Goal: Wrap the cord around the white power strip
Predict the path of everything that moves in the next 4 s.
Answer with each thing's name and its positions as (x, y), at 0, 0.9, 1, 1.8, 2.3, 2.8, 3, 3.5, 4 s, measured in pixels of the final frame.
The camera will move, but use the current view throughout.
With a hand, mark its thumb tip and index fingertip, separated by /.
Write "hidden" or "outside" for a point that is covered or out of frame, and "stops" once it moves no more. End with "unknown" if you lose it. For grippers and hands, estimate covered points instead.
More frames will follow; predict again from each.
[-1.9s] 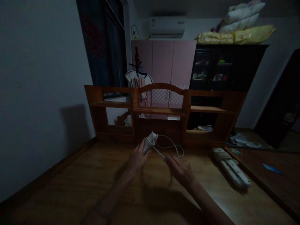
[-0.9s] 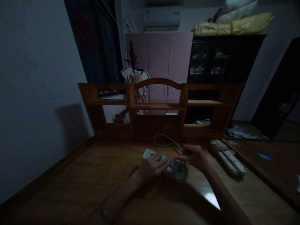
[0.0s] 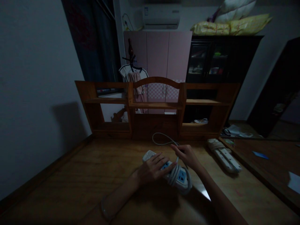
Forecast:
white power strip with cord: (167, 170) (145, 140) (144, 141) (152, 144) (162, 161) (169, 170) (168, 167) (151, 150) (157, 157)
left hand: (164, 170)/(175, 165) (151, 145)/(143, 136) unknown
right hand: (174, 147)/(180, 157) (165, 154)/(165, 156) (165, 157)/(163, 155) (164, 159)/(160, 155) (169, 154)/(169, 152) (172, 153)/(174, 154) (173, 148)/(173, 145) (165, 156)/(168, 140) (164, 154)/(169, 137)

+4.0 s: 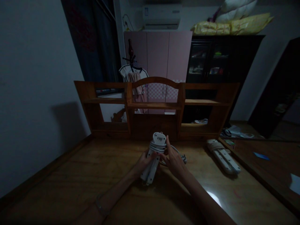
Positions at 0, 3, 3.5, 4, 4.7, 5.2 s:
white power strip with cord: (154, 157) (127, 147) (124, 148) (132, 147) (149, 159) (144, 151)
left hand: (156, 152)/(158, 151) (123, 140)/(131, 141) (119, 140)/(127, 140) (132, 139)/(138, 142) (148, 149)/(156, 159) unknown
right hand: (160, 154)/(166, 138) (174, 150)/(175, 150) (181, 141)/(178, 147) (196, 137)/(195, 142) (184, 141)/(184, 143) (197, 134)/(191, 130)

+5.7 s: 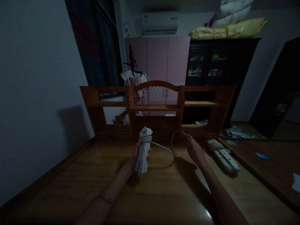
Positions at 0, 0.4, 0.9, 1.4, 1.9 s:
white power strip with cord: (143, 151) (145, 153) (145, 150) (141, 147) (148, 142)
left hand: (141, 141)/(150, 150) (142, 143)/(151, 154) (142, 142)/(152, 150) (144, 141)/(147, 145) (150, 150)/(145, 141)
right hand: (188, 144)/(186, 135) (182, 148)/(181, 141) (172, 146)/(168, 145) (171, 147)/(169, 150) (163, 156)/(162, 157)

